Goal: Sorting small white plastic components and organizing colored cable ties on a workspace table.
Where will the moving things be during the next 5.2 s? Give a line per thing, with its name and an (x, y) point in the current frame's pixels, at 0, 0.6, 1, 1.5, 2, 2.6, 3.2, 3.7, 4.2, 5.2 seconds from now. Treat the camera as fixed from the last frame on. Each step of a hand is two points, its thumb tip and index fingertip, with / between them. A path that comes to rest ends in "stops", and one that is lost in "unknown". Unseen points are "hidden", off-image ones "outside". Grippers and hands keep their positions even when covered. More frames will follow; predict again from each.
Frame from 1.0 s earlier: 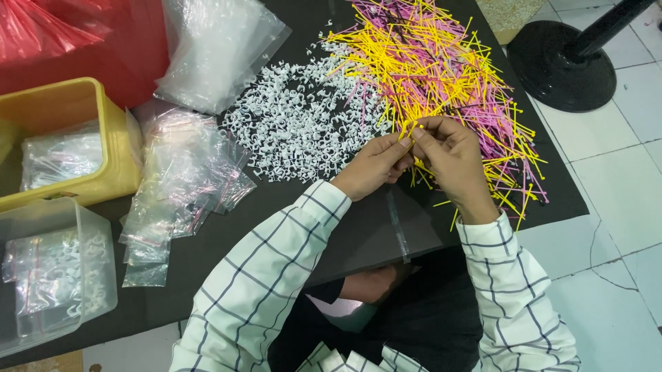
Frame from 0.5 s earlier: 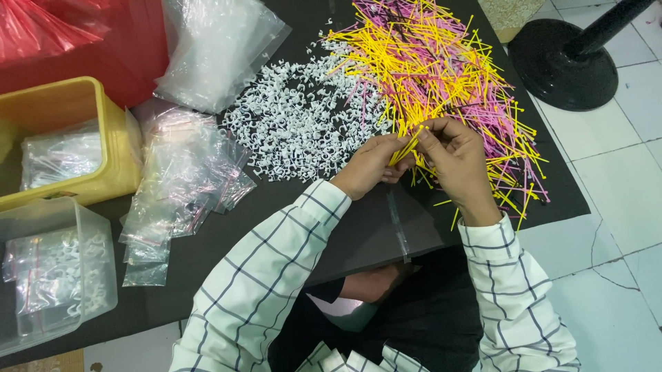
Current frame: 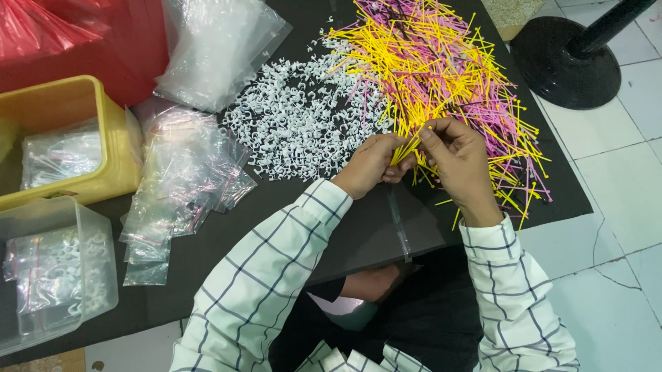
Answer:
bunch of yellow cable ties: (405, 149) (401, 128) (382, 114) (383, 116) (388, 132) (384, 124) (386, 127) (388, 131) (401, 136) (372, 118)
left hand: (406, 142)/(417, 151) (406, 138)/(413, 151) (384, 125)/(396, 134) (386, 126)/(397, 135) (411, 133)/(411, 140) (397, 127)/(406, 137) (406, 128)/(412, 135) (402, 134)/(402, 144) (417, 142)/(420, 154) (382, 122)/(387, 128)
right hand: (423, 129)/(422, 134) (428, 121)/(423, 117) (420, 131)/(439, 140) (448, 136)/(449, 138) (412, 161)/(414, 165) (457, 105)/(453, 103) (436, 125)/(434, 124) (417, 127)/(419, 128) (410, 127)/(406, 126) (446, 111)/(448, 110)

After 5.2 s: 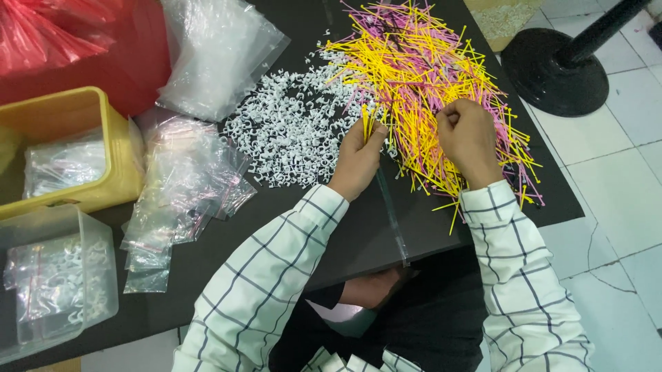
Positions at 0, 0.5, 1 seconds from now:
right hand: (440, 117)/(442, 115) (446, 107)/(448, 106) (466, 94)/(462, 92)

